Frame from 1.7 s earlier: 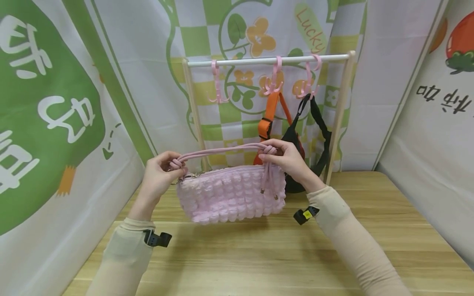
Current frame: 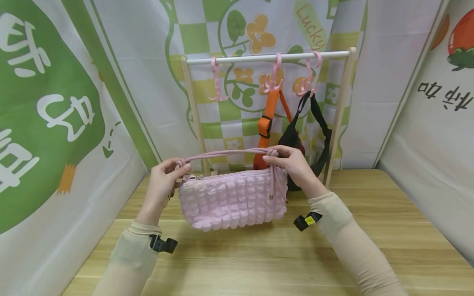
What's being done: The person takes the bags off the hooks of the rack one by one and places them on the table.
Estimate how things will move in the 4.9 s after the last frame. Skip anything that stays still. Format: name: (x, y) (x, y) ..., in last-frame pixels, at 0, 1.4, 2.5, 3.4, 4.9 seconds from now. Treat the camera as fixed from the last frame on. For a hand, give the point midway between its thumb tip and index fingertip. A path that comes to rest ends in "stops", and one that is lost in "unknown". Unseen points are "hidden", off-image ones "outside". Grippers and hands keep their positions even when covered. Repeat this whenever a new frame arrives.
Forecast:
pink quilted handbag: (233, 200) (226, 215) (217, 225) (217, 223) (219, 229)
left hand: (184, 164) (179, 176) (171, 185) (170, 185) (176, 187)
right hand: (258, 154) (253, 168) (248, 178) (244, 178) (243, 184)

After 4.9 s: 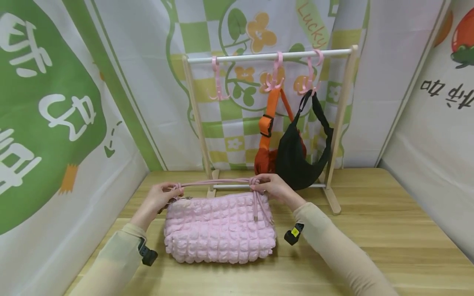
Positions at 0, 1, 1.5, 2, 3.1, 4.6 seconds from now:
pink quilted handbag: (220, 228) (215, 236) (215, 237) (214, 240) (214, 245) (204, 247)
left hand: (177, 186) (177, 195) (179, 198) (180, 202) (178, 206) (171, 207)
right hand: (244, 183) (241, 192) (241, 194) (241, 198) (244, 202) (238, 204)

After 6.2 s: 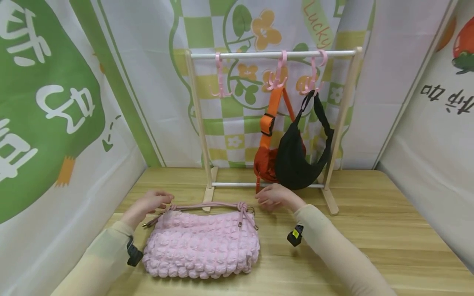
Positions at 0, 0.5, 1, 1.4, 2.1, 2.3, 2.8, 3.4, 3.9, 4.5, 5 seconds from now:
left hand: (168, 196) (169, 172) (176, 149) (189, 136) (204, 125) (207, 121) (219, 112) (228, 103) (234, 96) unknown
right hand: (250, 195) (262, 186) (275, 172) (282, 164) (285, 145) (285, 139) (284, 127) (284, 118) (284, 113) (286, 108) (286, 105)

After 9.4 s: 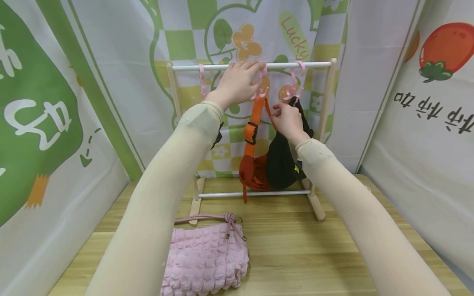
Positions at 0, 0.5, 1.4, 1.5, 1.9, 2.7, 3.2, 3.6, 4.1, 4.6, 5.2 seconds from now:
right hand: (265, 113) (267, 116) (272, 114) (272, 114) (270, 115) (269, 118) (271, 113) (272, 110) (273, 108) stops

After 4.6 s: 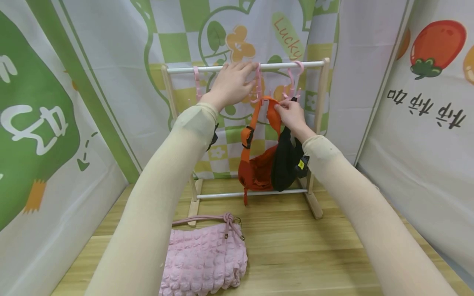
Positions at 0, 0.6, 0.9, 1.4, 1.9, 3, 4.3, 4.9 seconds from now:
right hand: (268, 106) (268, 105) (269, 103) (267, 99) (268, 99) (269, 98) (253, 100) (248, 100)

